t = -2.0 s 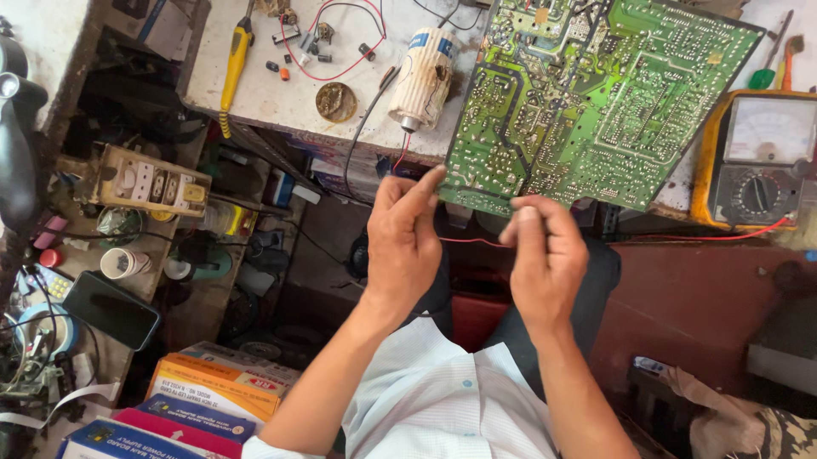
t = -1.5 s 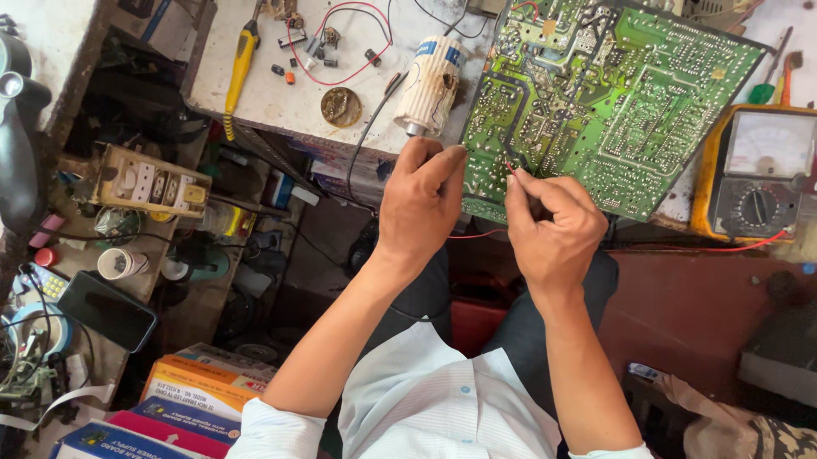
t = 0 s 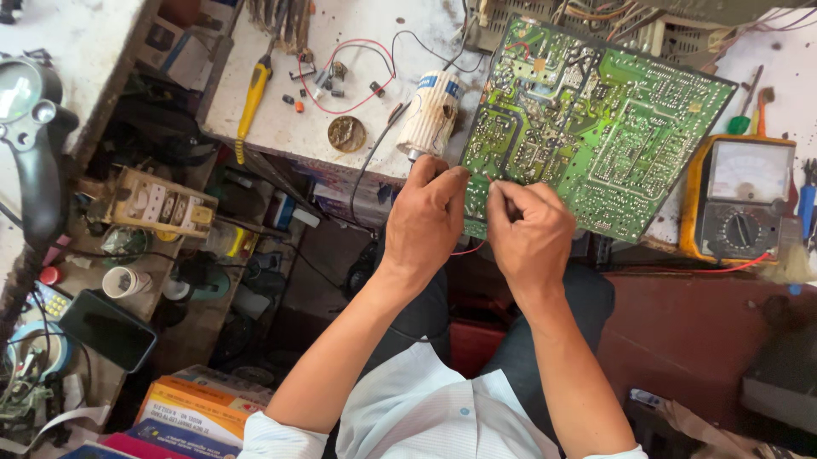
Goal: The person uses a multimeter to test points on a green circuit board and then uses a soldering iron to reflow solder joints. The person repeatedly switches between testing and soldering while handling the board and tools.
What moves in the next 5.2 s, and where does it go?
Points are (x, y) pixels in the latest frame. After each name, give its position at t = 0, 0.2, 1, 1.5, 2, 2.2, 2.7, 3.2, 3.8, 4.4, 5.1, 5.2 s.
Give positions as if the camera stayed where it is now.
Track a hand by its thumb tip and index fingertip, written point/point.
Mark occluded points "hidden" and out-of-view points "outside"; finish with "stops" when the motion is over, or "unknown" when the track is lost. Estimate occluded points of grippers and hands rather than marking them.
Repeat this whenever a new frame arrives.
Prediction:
white test bulb with red and black leads: (429, 115) (432, 114) (440, 113) (442, 98) (100, 124) outside outside outside outside outside hidden hidden
yellow soldering iron: (257, 87) (257, 87) (257, 87) (257, 87) (257, 87) (257, 87) (257, 87) (257, 87) (257, 87) (240, 92) (499, 267) (586, 257)
left hand: (462, 183)/(467, 171) (463, 185)/(467, 173) (447, 226)/(428, 216) (454, 141)/(413, 122) (119, 169)/(83, 126) outside outside outside (279, 198)/(269, 188) (246, 135)/(230, 125) (437, 279)/(435, 274) (424, 219)/(426, 221)
right hand: (496, 189)/(500, 182) (495, 192)/(498, 186) (469, 259)/(467, 246) (500, 292)/(499, 290) (492, 302)/(491, 300) (472, 311)/(473, 307) (475, 301)/(477, 295) (454, 317)/(456, 310) (450, 307)/(452, 294) (462, 319)/(462, 308) (483, 253)/(506, 244) (593, 262)/(601, 247)

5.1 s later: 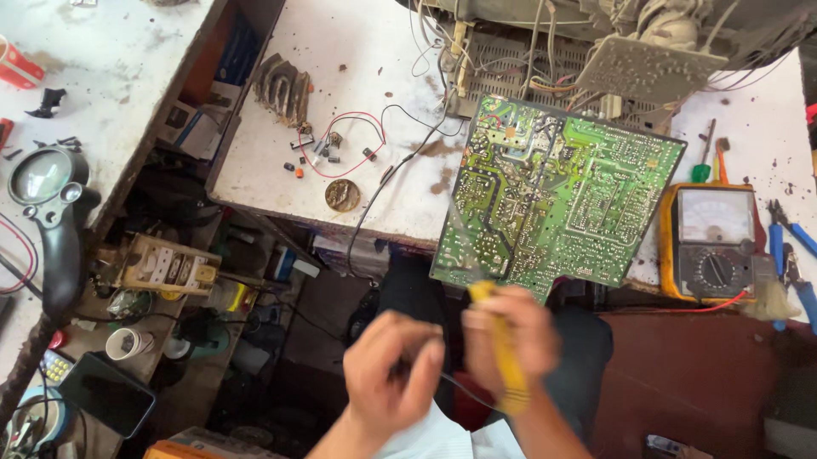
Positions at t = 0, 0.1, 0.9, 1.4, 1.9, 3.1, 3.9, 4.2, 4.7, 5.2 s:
yellow soldering iron: (492, 319) (572, 308) (640, 286) (649, 289) (657, 292) (548, 277) (539, 278) stops
green circuit board: (553, 199) (553, 199) (562, 212) stops
left hand: (435, 331)/(432, 327) (421, 272)/(423, 275) (471, 158)/(470, 171) (474, 158)/(469, 176) (466, 154)/(464, 170) (456, 195)/(458, 187) stops
right hand: (478, 304)/(498, 296) (582, 310)/(589, 295) (676, 305)/(656, 292) (684, 309)/(665, 294) (695, 312)/(670, 297) (536, 270)/(542, 256) (526, 269)/(531, 253) stops

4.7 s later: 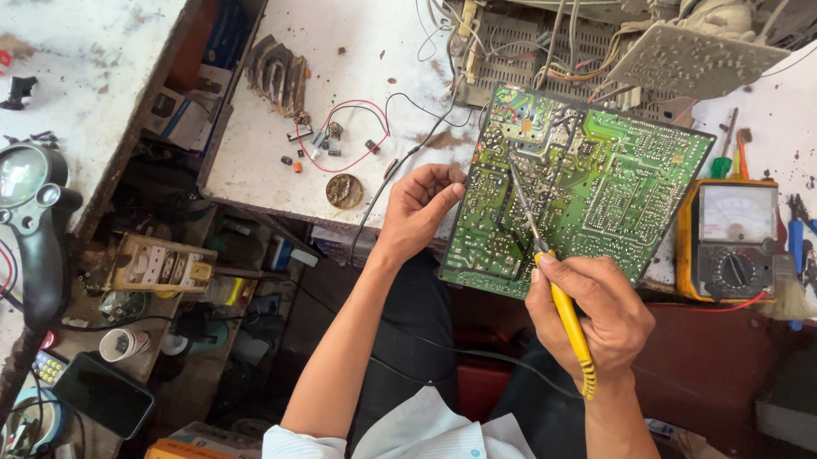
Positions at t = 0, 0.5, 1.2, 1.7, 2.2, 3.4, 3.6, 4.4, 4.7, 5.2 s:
yellow soldering iron: (555, 287) (555, 288) (554, 289) (566, 267) (398, 229) (557, 287) (557, 288) (559, 283) (575, 282) (580, 282)
left hand: (459, 189)/(463, 180) (459, 189)/(463, 180) (459, 189)/(463, 182) (458, 187)/(460, 186) (460, 193)/(457, 187) (466, 193)/(462, 197) stops
right hand: (537, 269)/(545, 253) (537, 269)/(544, 253) (537, 269)/(543, 256) (547, 250)/(561, 239) (370, 219)/(374, 206) (545, 269)/(552, 257) (543, 270)/(551, 256) (546, 264)/(556, 254) (561, 264)/(574, 254) (568, 264)/(580, 253)

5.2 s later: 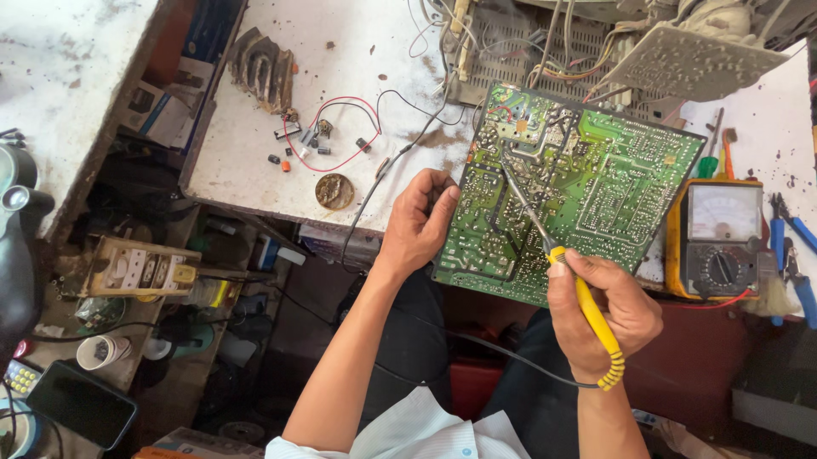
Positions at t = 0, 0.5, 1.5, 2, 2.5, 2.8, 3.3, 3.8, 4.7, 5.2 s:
yellow soldering iron: (574, 280) (575, 276) (564, 280) (562, 277) (562, 275) (562, 272) (561, 271) (559, 270) (573, 272) (571, 275)
right hand: (562, 263)/(574, 252) (561, 258)/(571, 252) (550, 259)/(563, 250) (549, 259)/(562, 250) (550, 256)/(563, 246) (548, 252)/(561, 241) (548, 251)/(560, 243) (544, 247)/(557, 239) (560, 253)/(572, 244) (557, 254)/(570, 248)

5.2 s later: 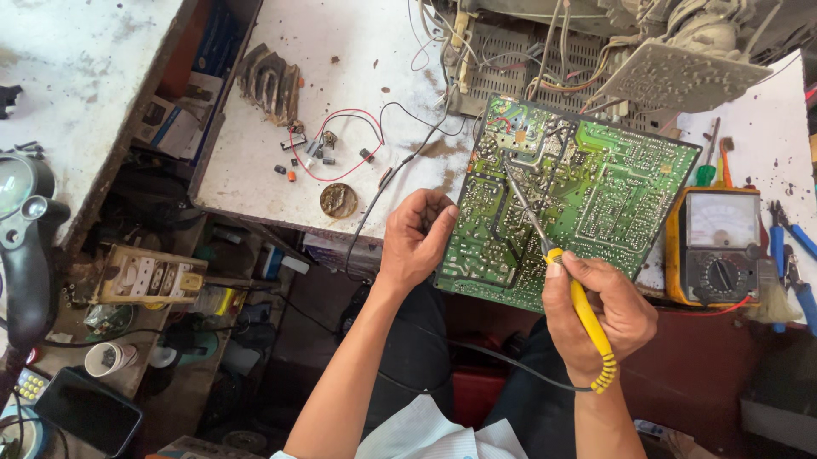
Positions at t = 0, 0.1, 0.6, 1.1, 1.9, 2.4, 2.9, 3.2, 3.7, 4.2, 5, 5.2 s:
yellow soldering iron: (572, 283) (571, 283) (566, 282) (549, 279) (562, 267) (579, 247) (588, 247) (583, 266) (583, 259) (565, 270) (559, 265) (583, 274)
right hand: (558, 262)/(570, 256) (557, 263)/(569, 256) (554, 264)/(566, 258) (535, 263)/(548, 255) (547, 250)/(558, 242) (583, 231)/(579, 236) (592, 235)/(588, 240) (576, 254)/(583, 247) (583, 250)/(582, 247) (565, 258)/(565, 255) (563, 259)/(564, 254) (593, 270)/(594, 261)

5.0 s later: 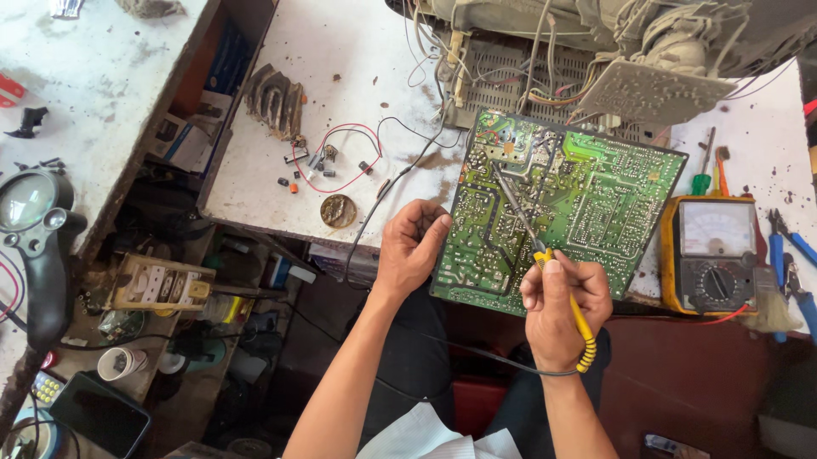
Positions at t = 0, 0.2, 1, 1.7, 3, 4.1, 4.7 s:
yellow soldering iron: (557, 275) (580, 284) (639, 323) (490, 324) (229, 171) stops
green circuit board: (551, 213) (553, 214) (547, 219) (537, 197) stops
black power cord with plug: (356, 240) (356, 240) (356, 240) (356, 240) (356, 240) (368, 333) (343, 313)
left hand: (447, 218)/(444, 223) (444, 205)/(442, 210) (464, 141)/(456, 171) (421, 314)/(423, 311) (262, 221)/(225, 203) (360, 342)/(359, 343) (185, 274)/(197, 275)
right hand: (555, 266)/(556, 262) (584, 278)/(586, 269) (654, 318)/(648, 312) (473, 321)/(498, 307) (453, 371)/(447, 363) (415, 374)/(415, 331) (437, 381)/(435, 366)

